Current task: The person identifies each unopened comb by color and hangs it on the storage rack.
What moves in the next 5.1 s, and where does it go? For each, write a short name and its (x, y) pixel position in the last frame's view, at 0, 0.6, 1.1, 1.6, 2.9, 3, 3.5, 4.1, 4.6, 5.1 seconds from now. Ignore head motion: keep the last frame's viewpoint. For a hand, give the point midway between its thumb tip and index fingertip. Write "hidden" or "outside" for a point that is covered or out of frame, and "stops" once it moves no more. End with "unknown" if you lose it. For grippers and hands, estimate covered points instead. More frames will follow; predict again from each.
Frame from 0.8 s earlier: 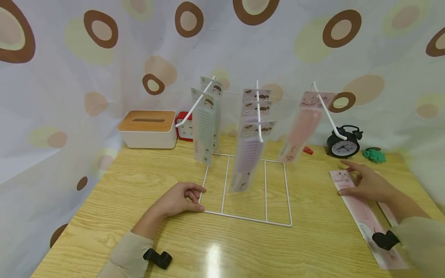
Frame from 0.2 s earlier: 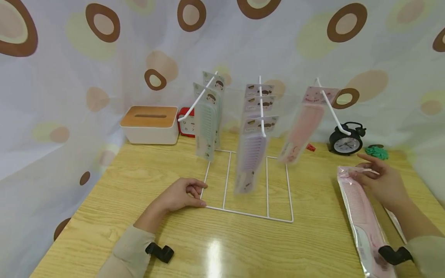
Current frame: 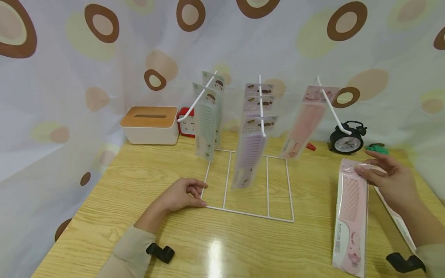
pink comb in clear packaging: (350, 216) (345, 209) (336, 186) (319, 163) (308, 142) stops
pink comb in clear packaging: (396, 216) (396, 216) (396, 216) (396, 216) (396, 216) (396, 216) (396, 216) (396, 216) (398, 213) (385, 215)
right hand: (359, 159) (363, 155) (365, 136) (344, 130) (344, 136) (349, 139) (361, 156) (370, 172) (373, 174) (358, 173)

